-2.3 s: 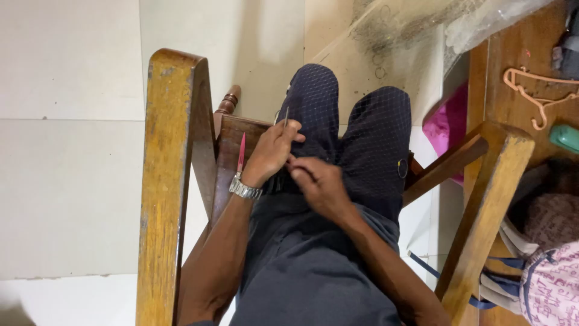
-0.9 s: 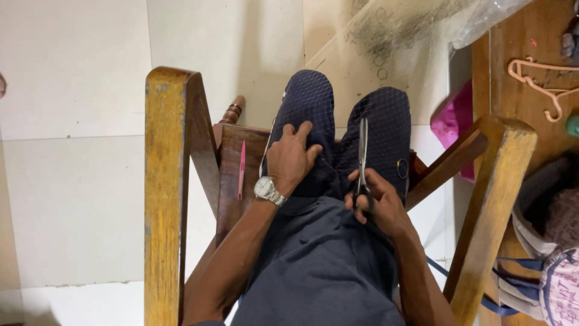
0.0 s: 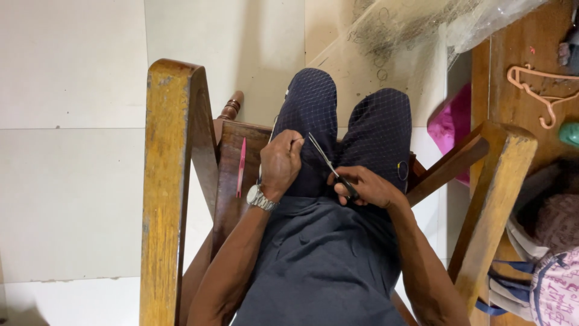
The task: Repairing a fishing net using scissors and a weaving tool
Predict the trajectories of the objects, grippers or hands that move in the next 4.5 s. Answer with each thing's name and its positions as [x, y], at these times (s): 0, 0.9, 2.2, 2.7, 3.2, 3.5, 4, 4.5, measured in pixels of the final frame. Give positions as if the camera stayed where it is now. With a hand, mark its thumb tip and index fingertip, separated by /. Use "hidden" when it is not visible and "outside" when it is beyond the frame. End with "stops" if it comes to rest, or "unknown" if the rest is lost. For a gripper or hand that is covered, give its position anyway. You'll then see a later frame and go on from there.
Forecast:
black-handled metal scissors: [334, 172] [324, 163] [327, 162] [352, 166] [356, 157] [344, 149] [334, 147] [330, 144]
translucent fishing net: [380, 56] [377, 55] [376, 56] [384, 54] [380, 47] [376, 39] [371, 33] [371, 33]
left hand: [303, 139]/[301, 143] [299, 138]/[296, 142] [299, 141]/[298, 144] [307, 152]/[305, 150] [298, 151]/[299, 147] stops
right hand: [334, 187]/[327, 185] [322, 183]/[316, 174] [322, 183]/[320, 172] [345, 192]/[345, 175] [362, 170]/[355, 176] [352, 162]/[350, 171] [346, 157]/[336, 164] [340, 156]/[328, 161]

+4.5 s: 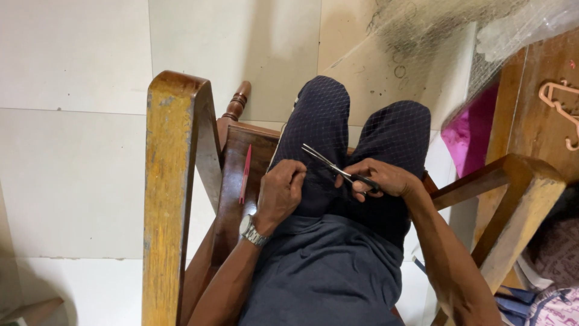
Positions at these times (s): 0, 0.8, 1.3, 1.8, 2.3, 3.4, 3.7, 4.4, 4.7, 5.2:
black-handled metal scissors: [340, 171] [357, 176] [365, 195] [340, 170] [339, 171] [327, 227] [324, 238] [327, 237] [326, 235] [326, 241]
translucent fishing net: [398, 56] [401, 58] [409, 61] [398, 57] [398, 58] [415, 69] [413, 75] [417, 78] [419, 79] [425, 77]
left hand: [304, 172]/[306, 170] [302, 172]/[305, 168] [314, 142]/[324, 139] [326, 137]/[335, 137] [328, 138]/[336, 139] [293, 158]/[302, 156] [311, 167]/[325, 163] [314, 164]/[319, 175] [320, 166]/[320, 173] [334, 180]/[331, 181]
right hand: [350, 188]/[336, 187] [363, 196]/[348, 192] [360, 223]/[358, 199] [352, 198]/[351, 172] [346, 193]/[343, 167] [321, 257]/[327, 215] [319, 264]/[325, 219] [323, 264]/[329, 220] [322, 262]/[329, 219] [322, 267]/[329, 223]

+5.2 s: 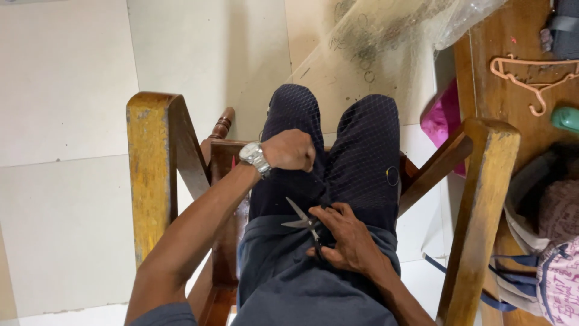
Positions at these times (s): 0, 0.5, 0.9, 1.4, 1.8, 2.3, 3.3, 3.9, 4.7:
black-handled metal scissors: [310, 225] [310, 227] [311, 227] [311, 227] [317, 221] [317, 214] stops
translucent fishing net: [367, 59] [374, 60] [376, 61] [378, 63] [377, 64] [376, 63] [372, 48] [364, 44] [368, 44]
left hand: [310, 168]/[308, 170] [311, 161]/[310, 169] [310, 176]/[310, 173] [314, 167]/[313, 171] [312, 166]/[315, 168] [311, 166]/[312, 167] [310, 168]/[309, 173] [325, 159]/[320, 164] [320, 160]/[321, 163]

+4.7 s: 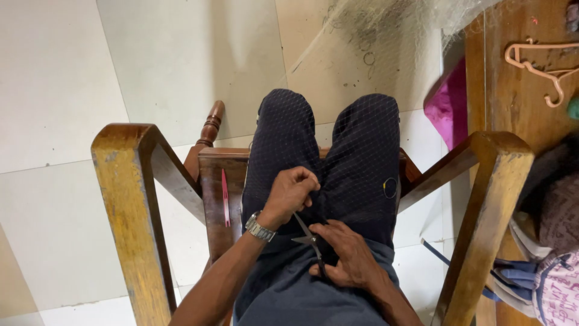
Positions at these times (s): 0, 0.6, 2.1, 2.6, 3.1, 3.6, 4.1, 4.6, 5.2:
black-handled metal scissors: [313, 242] [314, 241] [315, 247] [314, 245] [328, 234] [356, 225] [359, 227] [368, 222] [345, 217]
translucent fishing net: [367, 51] [373, 59] [379, 63] [370, 63] [369, 65] [363, 64] [367, 66] [378, 64] [382, 63]
left hand: [315, 182]/[316, 186] [318, 178]/[318, 185] [303, 182]/[304, 185] [294, 176]/[298, 184] [291, 176]/[289, 185] [289, 190]/[289, 195] [298, 180]/[297, 185] [305, 179]/[303, 180] [306, 182]/[304, 186]
right hand: [310, 269]/[312, 226] [311, 271]/[313, 226] [315, 279]/[314, 232] [313, 274]/[313, 229] [319, 263]/[323, 222] [347, 263]/[337, 219] [365, 260]/[339, 233] [374, 255]/[348, 227] [329, 257]/[328, 199]

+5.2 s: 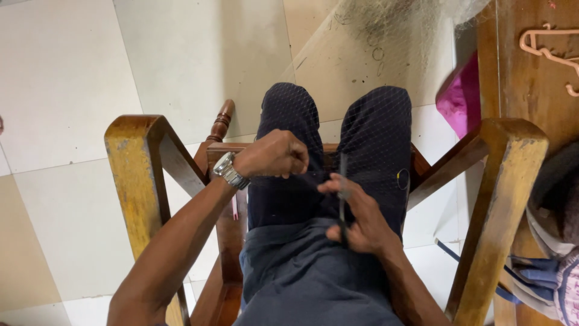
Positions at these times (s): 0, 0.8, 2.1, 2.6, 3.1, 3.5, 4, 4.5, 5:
black-handled metal scissors: [343, 201] [342, 221] [303, 244] [344, 195] [338, 212] [329, 207] [335, 205] [334, 206] [347, 222]
translucent fishing net: [378, 48] [368, 51] [363, 50] [358, 52] [340, 56] [342, 55] [345, 53] stops
left hand: [306, 169]/[304, 173] [305, 175]/[305, 179] [305, 172]/[304, 177] [305, 176]/[307, 178] [302, 179]/[303, 182] [302, 179]/[305, 183] [303, 180]/[304, 182] [303, 178]/[305, 181] [299, 177]/[301, 186]
right hand: [327, 240]/[327, 184] [327, 255]/[322, 206] [296, 273]/[295, 222] [331, 236]/[324, 188] [329, 241]/[333, 216] [324, 236]/[338, 218] [342, 235]/[345, 212] [340, 235]/[342, 213] [342, 251]/[344, 243]

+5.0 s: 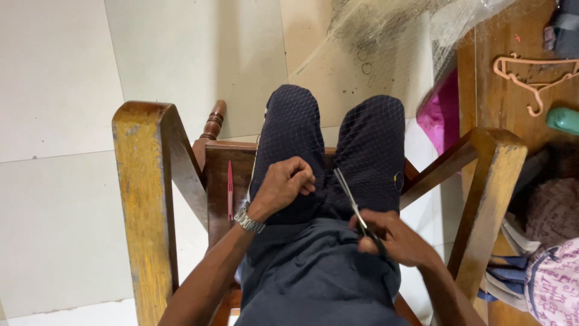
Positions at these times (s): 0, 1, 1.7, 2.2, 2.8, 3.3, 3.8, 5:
black-handled metal scissors: [358, 216] [326, 205] [325, 205] [359, 220] [359, 204] [355, 206] [334, 210] [342, 219]
translucent fishing net: [365, 55] [374, 57] [371, 58] [374, 62] [378, 66] [368, 68] [369, 69] [379, 66]
left hand: [308, 172]/[310, 180] [311, 173]/[312, 178] [310, 174]/[311, 177] [308, 163]/[313, 169] [318, 162]/[314, 166] [311, 159]/[310, 165] [310, 168]/[310, 172] [312, 172]/[315, 171]
right hand: [356, 242]/[353, 237] [336, 216]/[312, 219] [335, 215]/[310, 218] [373, 250]/[340, 231] [355, 234]/[355, 211] [333, 241]/[339, 190] [317, 238]/[330, 191] [324, 251]/[334, 203]

